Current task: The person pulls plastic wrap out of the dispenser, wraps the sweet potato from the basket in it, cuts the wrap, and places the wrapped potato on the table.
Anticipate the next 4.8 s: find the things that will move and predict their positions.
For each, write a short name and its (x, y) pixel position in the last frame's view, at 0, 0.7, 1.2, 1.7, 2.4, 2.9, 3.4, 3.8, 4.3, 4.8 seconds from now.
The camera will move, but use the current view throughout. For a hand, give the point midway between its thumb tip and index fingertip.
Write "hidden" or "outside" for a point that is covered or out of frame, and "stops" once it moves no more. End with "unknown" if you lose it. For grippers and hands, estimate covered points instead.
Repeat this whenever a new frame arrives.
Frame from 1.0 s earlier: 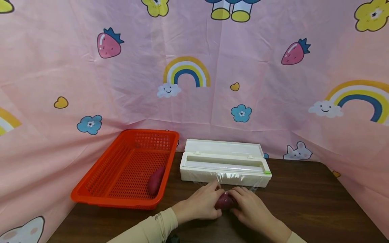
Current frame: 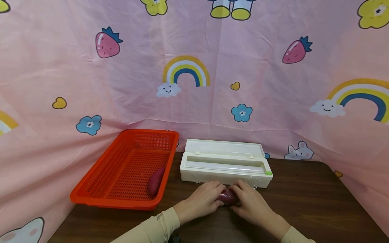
left hand: (218, 197) (202, 175) (187, 168) stops
right hand: (223, 198) (226, 197) (226, 198) (238, 186) (263, 175) (262, 173) (260, 174) (259, 173) (249, 173) (248, 172)

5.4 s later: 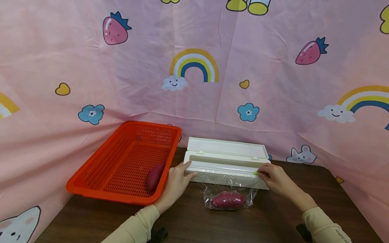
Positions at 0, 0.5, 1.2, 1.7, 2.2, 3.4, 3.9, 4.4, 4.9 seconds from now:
white plastic wrap dispenser: (227, 168) (227, 168) (227, 168) (227, 167) (229, 168) (232, 169) (234, 170) stops
right hand: (251, 174) (250, 174) (249, 173) (247, 173) (230, 171) (212, 171) (192, 168) (185, 168) (193, 168)

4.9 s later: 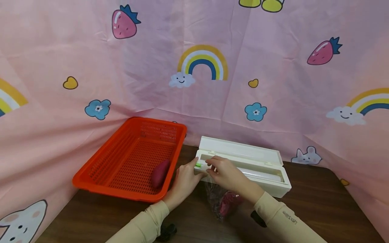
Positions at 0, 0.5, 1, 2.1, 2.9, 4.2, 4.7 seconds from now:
purple sweet potato: (229, 203) (230, 203) (229, 204) (217, 217) (228, 209) (224, 209) (222, 207)
clear plastic wrap sheet: (220, 200) (222, 197) (222, 199) (216, 210) (227, 209) (223, 209) (222, 207)
left hand: (198, 165) (196, 167) (197, 178) (215, 193) (218, 203) (218, 195) (217, 208)
right hand: (200, 167) (228, 192) (230, 198) (220, 213) (220, 210) (218, 210) (217, 207)

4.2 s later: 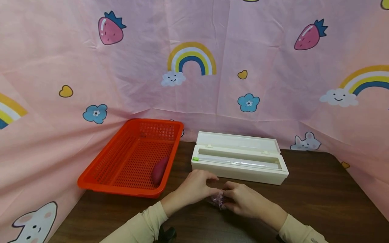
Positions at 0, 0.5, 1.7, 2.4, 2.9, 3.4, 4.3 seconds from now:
purple sweet potato: (221, 200) (219, 197) (223, 196) (291, 196) (316, 201) (312, 208) (305, 212)
clear plastic wrap sheet: (219, 200) (219, 197) (223, 196) (291, 196) (316, 201) (312, 208) (305, 212)
left hand: (214, 187) (214, 199) (211, 190) (202, 190) (201, 188) (203, 187) (205, 162)
right hand: (214, 201) (214, 198) (216, 197) (284, 199) (307, 206) (308, 197) (258, 164)

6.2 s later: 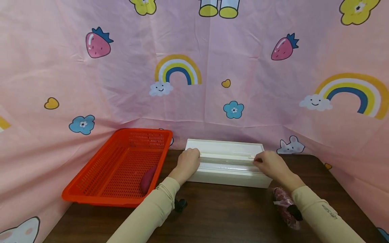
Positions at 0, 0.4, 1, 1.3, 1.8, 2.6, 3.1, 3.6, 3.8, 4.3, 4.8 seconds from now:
clear plastic wrap sheet: (227, 162) (226, 161) (227, 160) (227, 160) (227, 160) (228, 159) (227, 158) (228, 157) (228, 157) (228, 156) (229, 154)
left hand: (191, 159) (188, 155) (189, 152) (188, 153) (189, 153) (188, 152) (188, 150) (188, 149) (188, 148) (188, 147) (187, 143)
right hand: (247, 163) (249, 162) (252, 161) (253, 160) (254, 160) (255, 156) (256, 153) (256, 152) (257, 151) (259, 150) (261, 145)

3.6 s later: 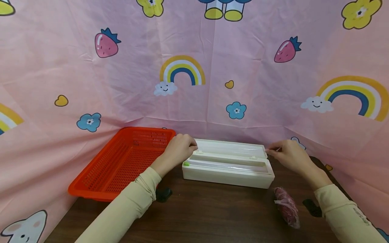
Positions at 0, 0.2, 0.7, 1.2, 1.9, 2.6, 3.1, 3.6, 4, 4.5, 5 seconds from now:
clear plastic wrap sheet: (231, 156) (231, 156) (231, 155) (232, 153) (232, 150) (232, 147) (232, 144) (232, 142) (233, 141) (235, 147) (234, 169)
left hand: (191, 147) (192, 147) (191, 145) (191, 141) (191, 136) (190, 132) (190, 130) (191, 127) (191, 125) (190, 134) (184, 165)
right hand: (259, 151) (259, 151) (262, 149) (263, 145) (264, 139) (266, 136) (267, 133) (270, 129) (271, 127) (275, 140) (281, 176)

